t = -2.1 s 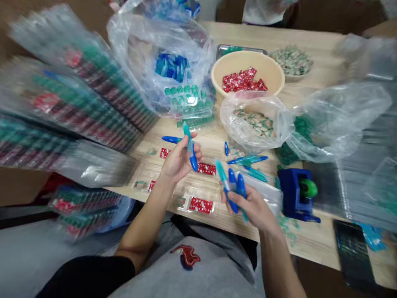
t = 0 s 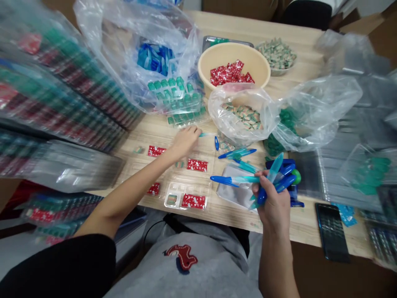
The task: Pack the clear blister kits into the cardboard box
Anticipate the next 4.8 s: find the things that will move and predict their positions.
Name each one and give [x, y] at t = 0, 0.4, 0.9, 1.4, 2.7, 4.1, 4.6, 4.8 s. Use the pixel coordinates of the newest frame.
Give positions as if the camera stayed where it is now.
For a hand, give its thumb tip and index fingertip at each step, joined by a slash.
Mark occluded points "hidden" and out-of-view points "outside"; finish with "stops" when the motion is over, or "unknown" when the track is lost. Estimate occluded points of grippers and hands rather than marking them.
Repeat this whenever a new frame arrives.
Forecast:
blue and teal pen: [200, 135] [191, 149] stops
blue and teal pen: [233, 180] [228, 176] [224, 191] [211, 212] [191, 180] stops
blue and teal pen: [270, 176] [271, 174] [282, 189] [238, 218] [192, 180] [152, 169] stops
blue and teal pen: [282, 172] [284, 172] [296, 198] [246, 223] [197, 186] [153, 137] stops
blue and teal pen: [277, 187] [273, 188] [279, 212] [235, 232] [204, 199] [201, 188] [196, 141] [196, 136]
left hand: [196, 139]/[200, 136] [200, 159]/[209, 153] [199, 190]/[212, 182] [197, 200]/[198, 211] [179, 195]/[182, 178] [150, 135]/[150, 132] [146, 140]/[152, 132] [154, 134]/[157, 129]
right hand: [258, 174]/[263, 173] [256, 172]/[261, 173] [248, 189]/[250, 192] [217, 213]/[219, 215] [189, 190]/[189, 184] [197, 185]/[199, 174] [195, 141]/[201, 137] [197, 139]/[201, 132]

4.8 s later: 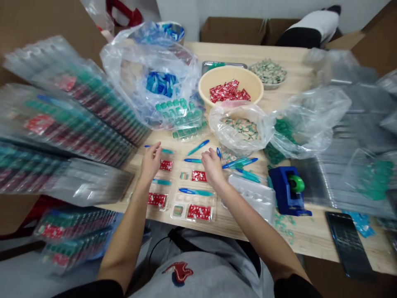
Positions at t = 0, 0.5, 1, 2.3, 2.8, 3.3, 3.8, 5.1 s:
blue and teal pen: [160, 149] [151, 152] stops
clear insert with green cartridges: hidden [175, 109] [181, 141] [193, 166] stops
clear insert with green cartridges: hidden hidden hidden [177, 111] [177, 103] [177, 171] [195, 207] [189, 198]
clear insert with green cartridges: hidden hidden hidden hidden hidden [176, 121] [176, 121] [183, 117]
left hand: [160, 149]/[163, 143] [175, 119]/[177, 107] [168, 159]/[171, 143] [181, 125]/[183, 125] [170, 116]/[168, 118] [155, 180]/[151, 166] [174, 206]/[175, 197] [187, 126]/[188, 126]
right hand: [200, 151]/[203, 144] [207, 173]/[204, 162] [211, 161]/[210, 146] [214, 162]/[211, 158] [208, 156]/[204, 150] [199, 180]/[195, 166] [204, 193]/[202, 192] [210, 188]/[208, 189]

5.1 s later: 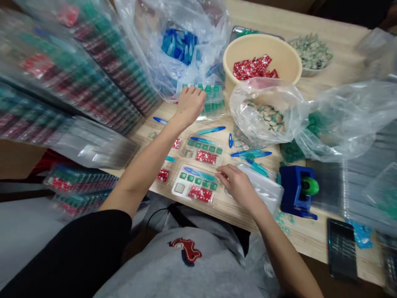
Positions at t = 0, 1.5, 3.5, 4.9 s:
blue and teal pen: [163, 122] [163, 122] [164, 120] [200, 151]
clear blister tray with red packet: [202, 153] [202, 153] [202, 153] [201, 175]
clear blister tray with red packet: [167, 137] [167, 137] [166, 132] [202, 169]
clear insert with green cartridges: [202, 90] [155, 162] stops
clear insert with green cartridges: hidden [207, 94] [166, 126] [202, 159]
right hand: [218, 174]/[215, 174] [184, 162]/[181, 160] [183, 132]/[182, 128] [217, 171]/[227, 152]

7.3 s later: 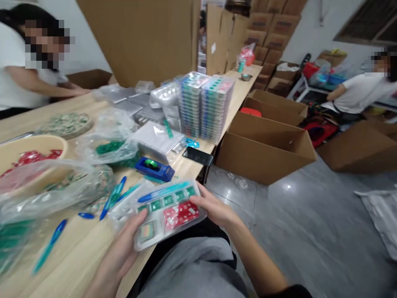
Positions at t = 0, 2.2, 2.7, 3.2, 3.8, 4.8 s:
blue and teal pen: [163, 192] [214, 80] [214, 80] [214, 80] hidden hidden
clear blister tray with red packet: [170, 214] [225, 82] [225, 82] [225, 82] hidden hidden
clear insert with green cartridges: [167, 200] [219, 78] [219, 78] [219, 78] hidden hidden

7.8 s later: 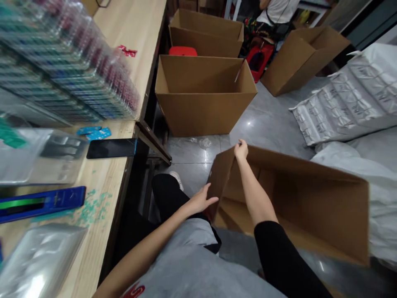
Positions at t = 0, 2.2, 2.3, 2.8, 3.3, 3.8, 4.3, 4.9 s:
open cardboard box: [288, 203] [197, 150] [197, 150] [197, 150] [197, 150] [197, 150] [223, 159] [214, 132]
right hand: [236, 143]/[236, 137] [170, 181]/[172, 175] [147, 188]/[146, 181] outside outside [137, 134]/[142, 131] [196, 186]/[196, 176] outside

